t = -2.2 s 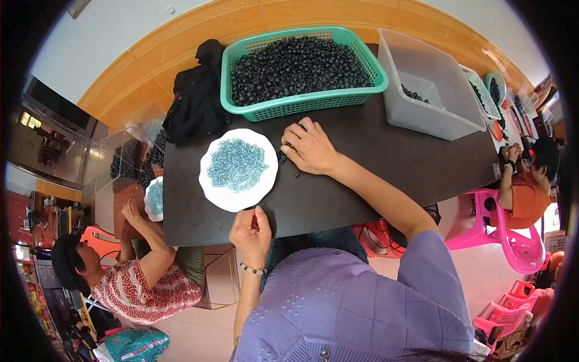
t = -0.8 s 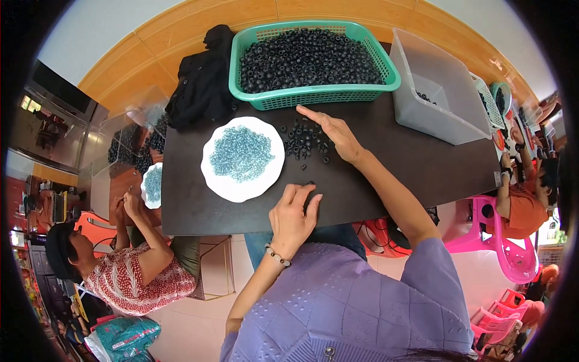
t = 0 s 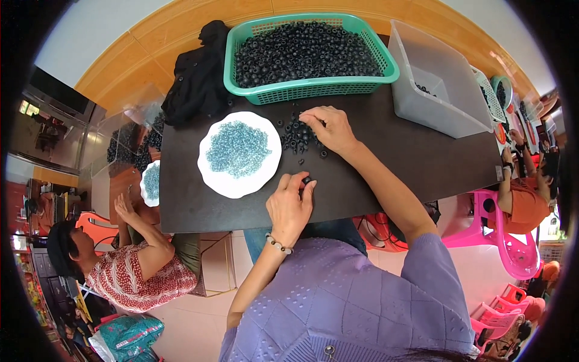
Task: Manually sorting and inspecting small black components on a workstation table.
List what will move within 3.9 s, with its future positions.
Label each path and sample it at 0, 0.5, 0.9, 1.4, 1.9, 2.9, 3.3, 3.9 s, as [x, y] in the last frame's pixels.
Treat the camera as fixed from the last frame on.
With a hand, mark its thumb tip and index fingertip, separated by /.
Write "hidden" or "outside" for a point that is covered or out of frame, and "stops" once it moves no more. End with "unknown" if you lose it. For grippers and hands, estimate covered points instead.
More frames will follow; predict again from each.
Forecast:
black round plastic cap: [307, 180] [295, 182] [286, 194] [289, 199] [293, 203] [264, 209] [264, 207] hidden
left hand: [313, 183]/[305, 175] [296, 185]/[299, 172] [278, 194]/[298, 183] [279, 199]/[295, 187] [282, 206]/[299, 195] [258, 212]/[267, 209] [258, 211]/[267, 208] unknown
right hand: [304, 119]/[304, 116] [311, 126]/[305, 121] [307, 190]/[293, 176] [297, 204]/[288, 192] [296, 210]/[294, 197] [245, 171]/[238, 171] [239, 169]/[236, 166] [236, 170]/[236, 168]

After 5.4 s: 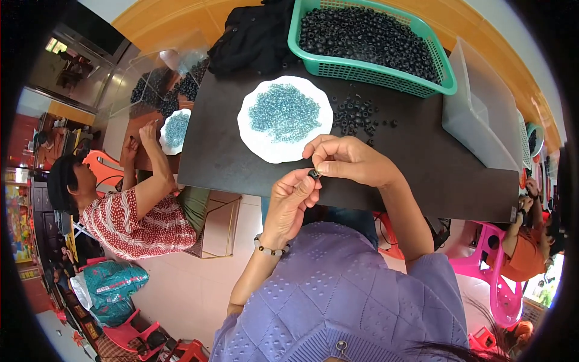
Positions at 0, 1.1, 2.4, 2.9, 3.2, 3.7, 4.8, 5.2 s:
black round plastic cap: [313, 175] [315, 179] hidden [326, 180] [328, 181] stops
small black plastic insert: hidden hidden [376, 130] [364, 153] [357, 160] [347, 178] stops
right hand: [320, 172]/[324, 176] [396, 131]/[393, 126] [382, 132]/[374, 125] [369, 152]/[364, 150] [361, 156]/[357, 159] [353, 174]/[352, 177] [348, 182]/[347, 179] [350, 185]/[348, 175]

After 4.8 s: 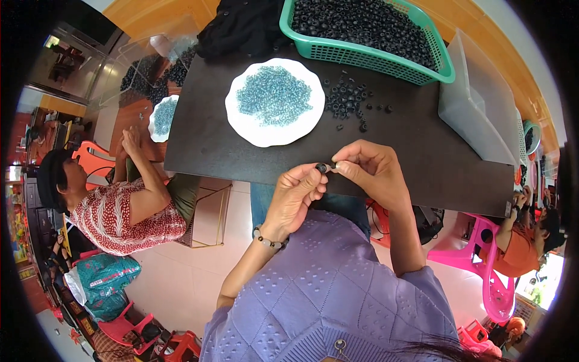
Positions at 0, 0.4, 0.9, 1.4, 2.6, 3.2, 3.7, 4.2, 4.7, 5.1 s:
black round plastic cap: [321, 168] [323, 169] [310, 166] [303, 163] [337, 173] [337, 175] [337, 177] [340, 180] [340, 195] [338, 187]
small black plastic insert: [331, 167] [336, 166] hidden hidden [348, 173] [347, 178] [351, 178] [348, 180] hidden hidden
left hand: [314, 171]/[323, 167] [315, 172]/[324, 169] [301, 169]/[311, 164] [294, 162]/[308, 162] [328, 172]/[339, 174] [329, 174]/[339, 173] [329, 177]/[338, 177] [331, 180]/[337, 178] [337, 197]/[341, 190] [327, 185]/[339, 185]
right hand: [339, 167]/[338, 165] [342, 171]/[339, 161] [335, 162]/[331, 155] [342, 154]/[338, 149] [354, 178]/[352, 170] [353, 182]/[352, 173] [358, 185]/[360, 161] [355, 186]/[353, 167] [350, 207]/[335, 185] [343, 201]/[334, 178]

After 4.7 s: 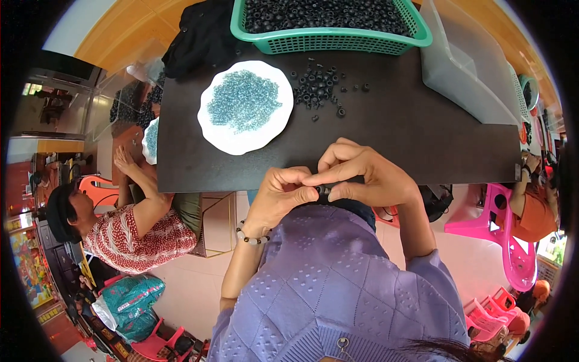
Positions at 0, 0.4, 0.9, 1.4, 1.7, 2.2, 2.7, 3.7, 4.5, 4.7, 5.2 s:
black round plastic cap: [322, 190] [318, 182] [319, 187] [320, 192] [320, 191] [318, 191] [320, 193] [310, 181] stops
left hand: [320, 192]/[324, 184] [305, 182]/[321, 180] [310, 183]/[317, 187] [312, 188]/[318, 194] [313, 187]/[318, 195] [311, 189]/[317, 199] [315, 192]/[321, 195] [303, 182]/[314, 182] [305, 187]/[315, 181] [303, 185]/[313, 184] [304, 181]/[314, 190]
right hand: [334, 202]/[312, 182] [326, 197]/[311, 174] [326, 198]/[312, 178] [329, 200]/[313, 183] [329, 197]/[313, 182] [328, 194]/[314, 182] [326, 194]/[314, 185] [323, 191]/[323, 169] [320, 187]/[325, 181] stops

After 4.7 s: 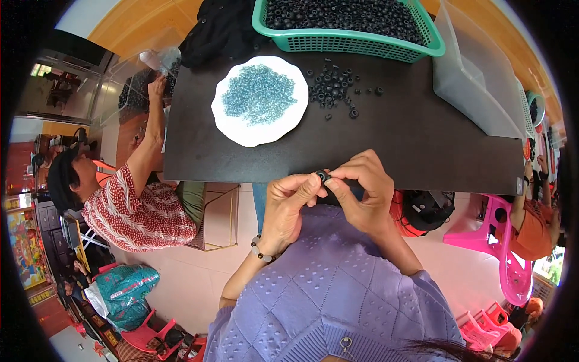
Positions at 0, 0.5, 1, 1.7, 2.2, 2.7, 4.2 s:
black round plastic cap: [322, 176] [324, 177] [329, 186] [332, 194] [307, 170] [299, 158] hidden
left hand: [313, 178]/[323, 179] [315, 174]/[324, 185] [319, 185]/[327, 192] [325, 198]/[331, 200] [289, 167]/[302, 169] [285, 154]/[300, 154] [299, 162]/[314, 167]
right hand: [330, 180]/[336, 176] [331, 179]/[338, 172] [335, 204]/[321, 159] [327, 209]/[320, 187] [308, 194]/[302, 159] [307, 170]/[304, 149] [467, 63]/[472, 57]

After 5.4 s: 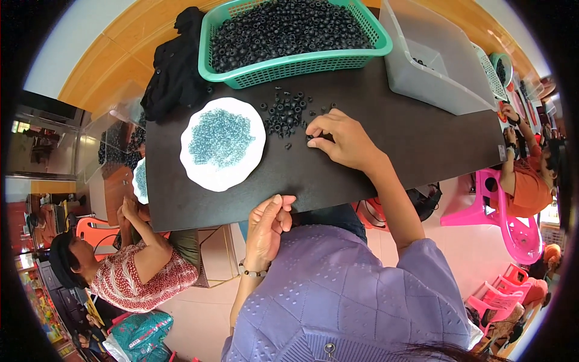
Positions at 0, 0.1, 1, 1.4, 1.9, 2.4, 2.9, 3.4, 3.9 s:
black round plastic cap: [309, 138] [306, 144] [289, 192] [287, 193] [290, 198] [286, 199] [281, 198] [267, 193] [267, 193]
left hand: [276, 198]/[292, 199] [275, 197]/[290, 196] [277, 193]/[290, 188] [281, 194]/[295, 192] [279, 195]/[296, 190] [278, 198]/[293, 194] [273, 199]/[287, 196] [258, 193]/[272, 194] [257, 193]/[272, 195]
right hand: [314, 144]/[314, 134] [313, 150]/[311, 139] [297, 197]/[296, 186] [295, 196]/[289, 182] [295, 203]/[289, 190] [292, 207]/[285, 191] [315, 170]/[312, 155] [311, 101]/[305, 95] [286, 101]/[275, 102]

